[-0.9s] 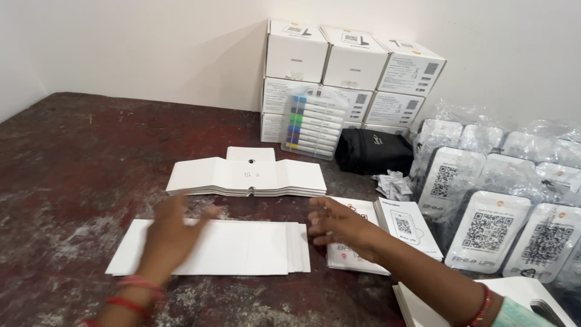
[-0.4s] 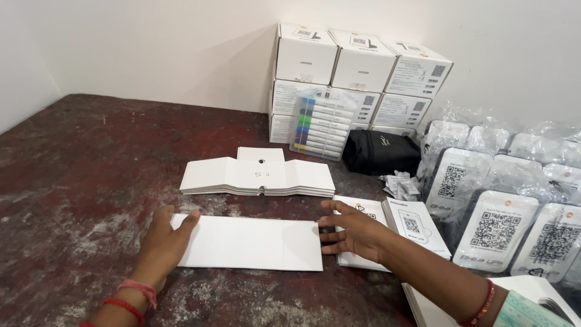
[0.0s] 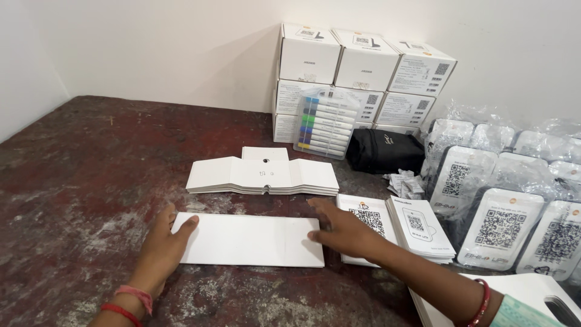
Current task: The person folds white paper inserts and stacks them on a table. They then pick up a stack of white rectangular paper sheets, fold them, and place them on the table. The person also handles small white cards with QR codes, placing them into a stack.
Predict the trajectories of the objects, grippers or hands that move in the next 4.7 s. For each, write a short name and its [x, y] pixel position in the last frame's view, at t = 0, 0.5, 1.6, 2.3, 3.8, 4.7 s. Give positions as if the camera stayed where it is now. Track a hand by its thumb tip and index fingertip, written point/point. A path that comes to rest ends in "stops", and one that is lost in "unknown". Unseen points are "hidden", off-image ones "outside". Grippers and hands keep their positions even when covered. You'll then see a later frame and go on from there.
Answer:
left hand: [194, 218]/[172, 208] [230, 276]/[223, 215] [239, 273]/[243, 205] [397, 308]/[384, 245] [390, 258]/[370, 204] [387, 257]/[366, 204]
right hand: [308, 238]/[311, 201] [316, 275]/[290, 209] [314, 264]/[288, 210] [403, 224]/[404, 196] [382, 210]/[386, 196] [383, 219]/[384, 205]

